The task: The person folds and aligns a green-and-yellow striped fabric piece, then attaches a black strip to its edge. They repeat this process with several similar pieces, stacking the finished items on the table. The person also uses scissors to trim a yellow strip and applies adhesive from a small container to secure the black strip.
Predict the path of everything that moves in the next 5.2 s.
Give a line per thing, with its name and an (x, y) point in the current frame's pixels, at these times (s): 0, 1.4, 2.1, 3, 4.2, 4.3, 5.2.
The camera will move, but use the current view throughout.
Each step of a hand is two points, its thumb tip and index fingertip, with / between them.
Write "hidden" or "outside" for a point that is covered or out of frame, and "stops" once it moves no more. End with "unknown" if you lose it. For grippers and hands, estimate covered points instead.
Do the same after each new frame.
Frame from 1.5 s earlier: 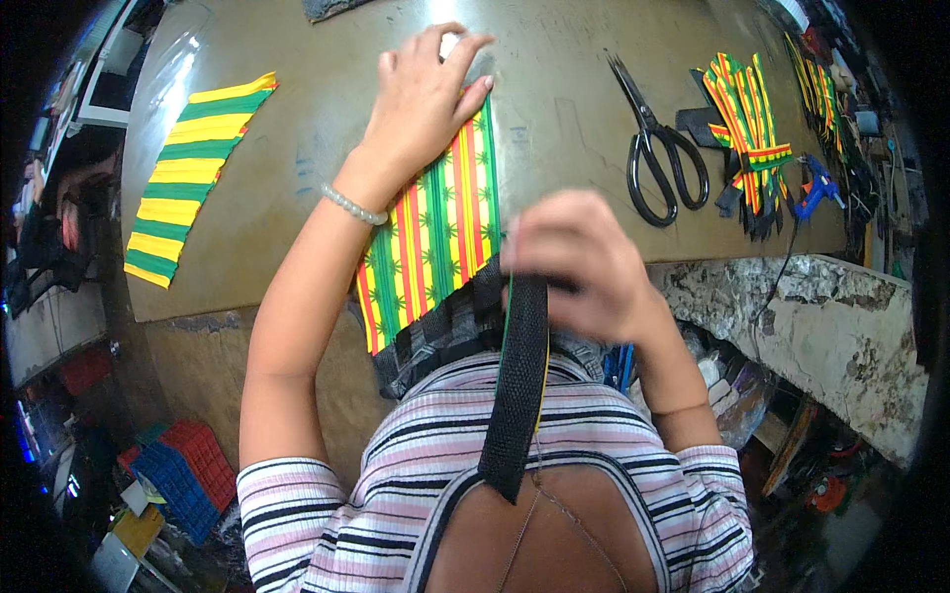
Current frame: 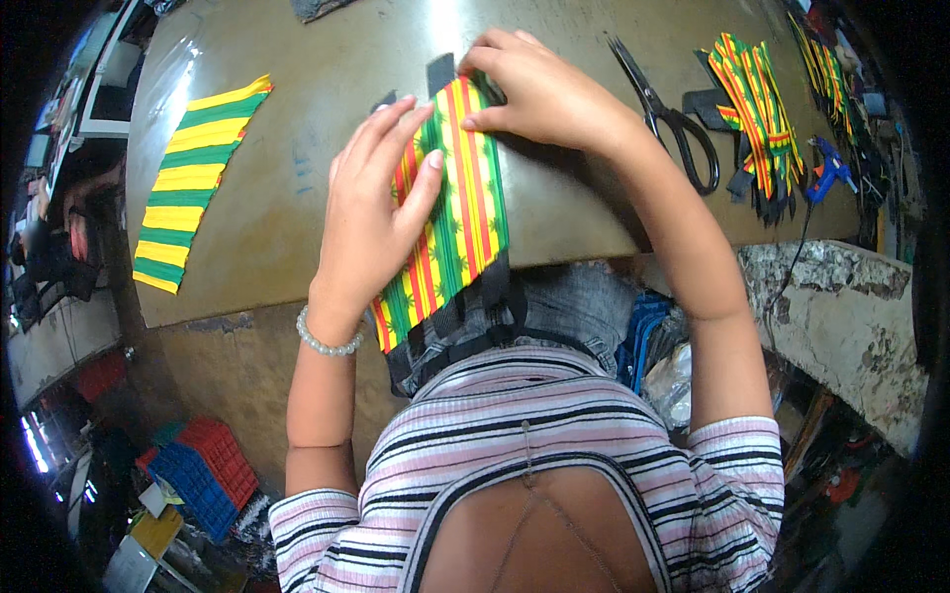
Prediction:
leaf-patterned striped fabric panel: (442, 215) (433, 202) (421, 198) (419, 172) (420, 214) (422, 200) (456, 197)
black-backed patterned strip: hidden hidden (476, 278) (510, 462) hidden hidden hidden
left hand: (437, 161)/(431, 116) (465, 96)/(440, 109) (461, 65)/(429, 66) (471, 204)/(474, 141) (374, 124)/(350, 73) (399, 117)/(365, 67) (465, 100)/(455, 104)
right hand: (476, 112)/(472, 65) (480, 88)/(483, 82) (496, 270)/(458, 276) (523, 391)/(488, 390) (424, 93)/(438, 71) (436, 75)/(452, 50) (493, 62)/(488, 79)

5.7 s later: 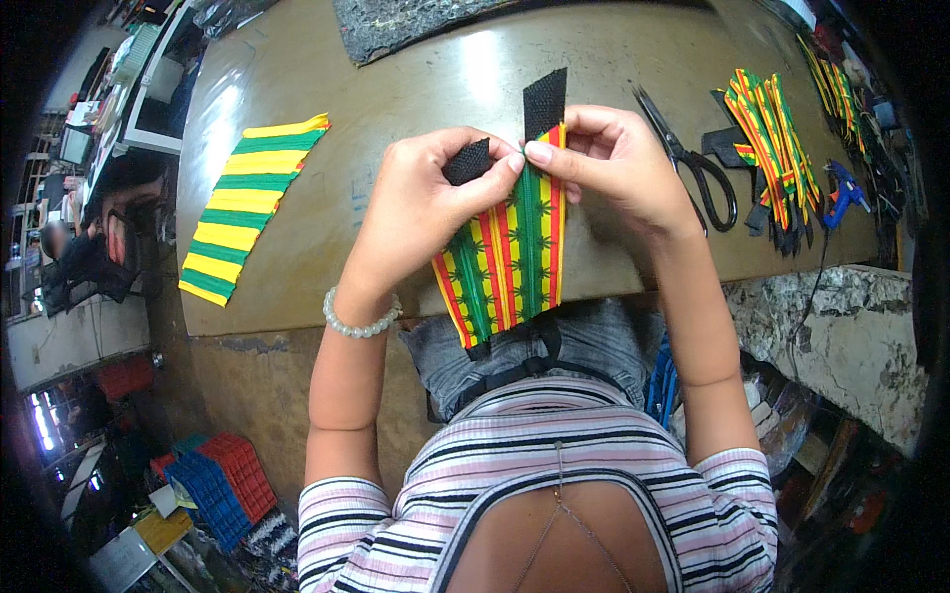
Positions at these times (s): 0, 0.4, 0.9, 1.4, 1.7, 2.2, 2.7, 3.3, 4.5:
leaf-patterned striped fabric panel: (502, 245) (506, 247) (495, 237) (505, 238) (493, 223) (505, 234) (487, 233) (491, 244) (498, 235)
black-backed patterned strip: hidden hidden (575, 348) (543, 190) (557, 373) (805, 149) (757, 117) stops
left hand: (518, 164)/(502, 166) (519, 156)/(507, 164) (508, 130)/(490, 144) (517, 207)/(507, 155) (523, 230)/(522, 176) (518, 213)/(489, 148) (505, 185)/(468, 131) (507, 155)/(502, 160) (512, 142)/(505, 162)
right hand: (528, 151)/(528, 153) (521, 144)/(525, 147) (575, 342)/(548, 331) (530, 180)/(532, 170) (564, 306)/(550, 292) (824, 168)/(811, 149) (511, 155)/(510, 115) (525, 150)/(515, 149) (520, 144)/(521, 141)

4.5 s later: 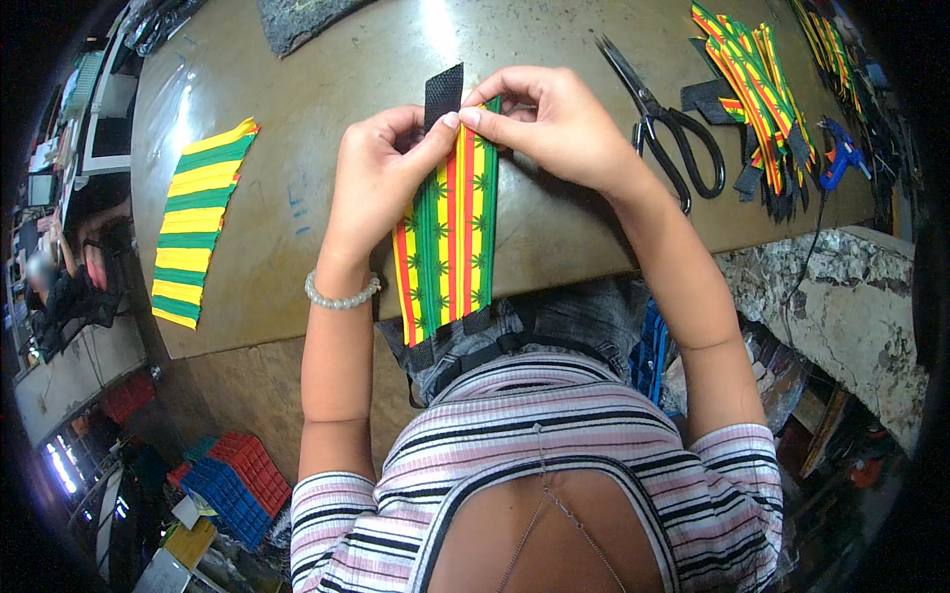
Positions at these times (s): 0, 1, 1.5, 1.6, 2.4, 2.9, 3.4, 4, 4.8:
leaf-patterned striped fabric panel: (448, 225) (446, 226) (441, 189) (449, 189) (461, 106) (452, 61) (468, 93) (512, 139) (454, 207)
black-backed patterned strip: hidden hidden (514, 88) (533, 83) (535, 65) (570, 60) (797, 79) (768, 83) (768, 83)
left hand: (452, 118)/(449, 140) (447, 93)/(435, 108) (360, 74)/(424, 62) (346, 78)/(438, 65) (484, 128)/(479, 111) (487, 135)/(471, 105) (471, 125)/(478, 110) (499, 156)/(498, 135) (461, 123)/(459, 114)
right hand: (462, 119)/(465, 114) (454, 182)/(451, 158) (496, 187)/(496, 176) (507, 168)/(502, 155) (493, 184)/(491, 158) (493, 163)/(500, 139) (741, 108)/(735, 83) (542, 30)/(514, 32) (484, 120)/(480, 109)

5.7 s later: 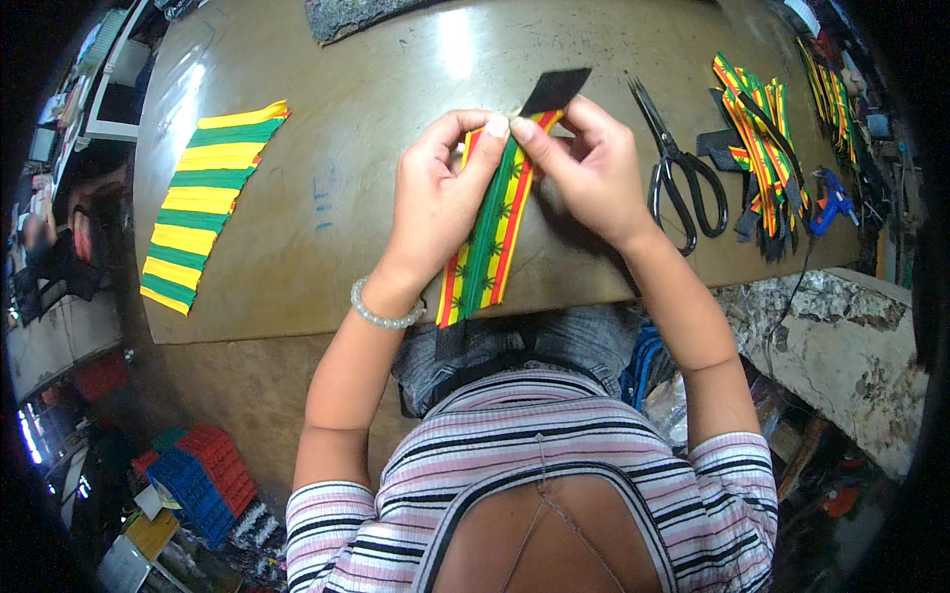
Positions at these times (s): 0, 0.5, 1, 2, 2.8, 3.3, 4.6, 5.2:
leaf-patterned striped fabric panel: (487, 222) (498, 227) (526, 236) (464, 194) (457, 148) (458, 153) (535, 129) (500, 136)
black-backed patterned strip: hidden hidden hidden (637, 413) (599, 206) (555, 310) (521, 134) (512, 151)
left hand: (498, 130)/(503, 133) (509, 142)/(501, 126) (509, 146)/(507, 147) (412, 86)/(431, 86) (407, 95)/(388, 52) (454, 178)/(465, 122) (539, 83)/(567, 74) (519, 90)/(548, 79)
right hand: (516, 129)/(523, 123) (534, 126)/(522, 133) (527, 143)/(528, 131) (723, 506)/(683, 520) (659, 200)/(658, 167) (523, 287)/(515, 258) (765, 138)/(773, 108) (747, 171)/(755, 143)

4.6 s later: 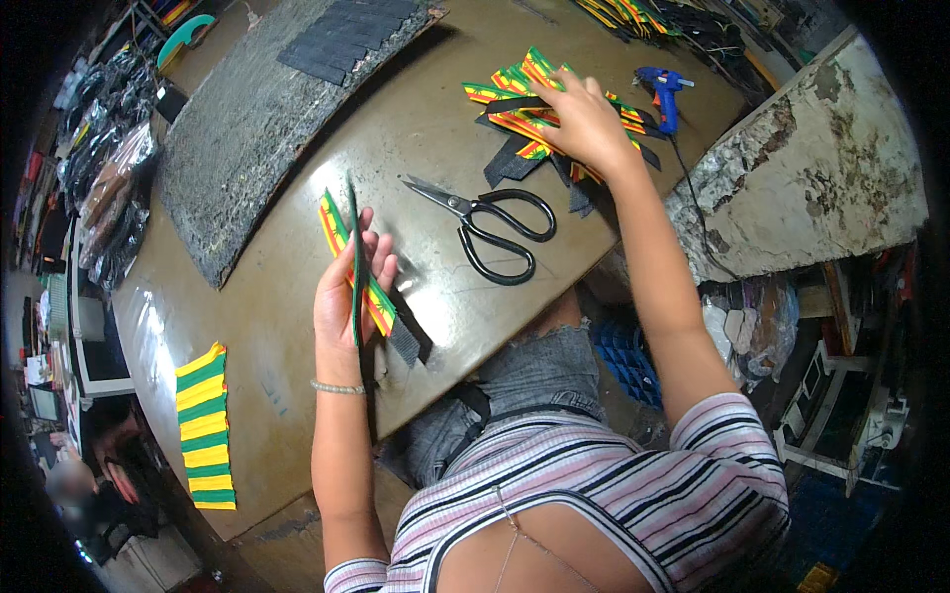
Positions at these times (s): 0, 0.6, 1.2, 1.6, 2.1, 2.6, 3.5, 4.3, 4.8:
leaf-patterned striped fabric panel: (361, 274) (342, 296) (351, 300) (375, 293) hidden hidden hidden hidden hidden
black-backed patterned strip: (358, 282) (360, 297) (368, 301) (394, 292) hidden hidden hidden hidden hidden
bunch of colorful patterned strips: (546, 122) (546, 122) (546, 122) (546, 122) (546, 122) (546, 122) (565, 117) (566, 83) (360, 181)
left hand: (343, 241)/(361, 215) (336, 254)/(350, 230) (346, 257)/(357, 243) (339, 251)/(382, 229) (353, 253)/(370, 239) (357, 252)/(371, 240) (348, 251)/(360, 239) (354, 251)/(365, 226) (344, 246)/(348, 242)
right hand: (542, 114)/(529, 83) (533, 162)/(526, 132) (609, 96)/(617, 97) (462, 261)/(462, 219) (613, 103)/(594, 88) (589, 93)/(615, 100) (563, 112)/(577, 70) (563, 31)/(535, 38) (334, 153)/(340, 142)

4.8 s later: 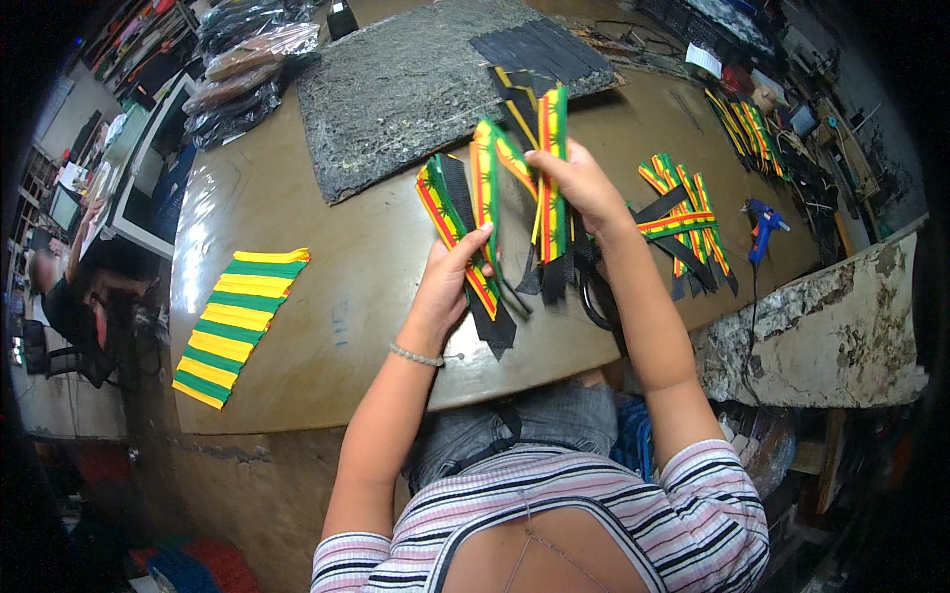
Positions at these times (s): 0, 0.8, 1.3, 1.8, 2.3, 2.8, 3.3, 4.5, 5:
bunch of colorful patterned strips: (534, 185) (475, 266) (468, 265) (462, 255) (470, 256) (456, 242) (492, 367) (438, 288) (444, 281)
small bunch of colorful patterned strips: (683, 222) (683, 222) (683, 222) (683, 222) (683, 222) (683, 222) (683, 222) (683, 211) (655, 197)
left hand: (486, 229)/(487, 229) (430, 212)/(472, 202) (417, 209)/(458, 203) (422, 216)/(463, 196) (458, 224)/(480, 203) (452, 222)/(479, 211) (451, 351)/(517, 331) (411, 249)/(425, 220) (425, 256)/(440, 220)
right hand: (523, 151)/(524, 145) (569, 216)/(590, 226) (573, 229)/(598, 225) (673, 209)/(695, 230) (689, 190)/(699, 177) (447, 270)/(475, 227) (470, 261)/(442, 264) (676, 207)/(694, 213) (651, 237)/(680, 194)

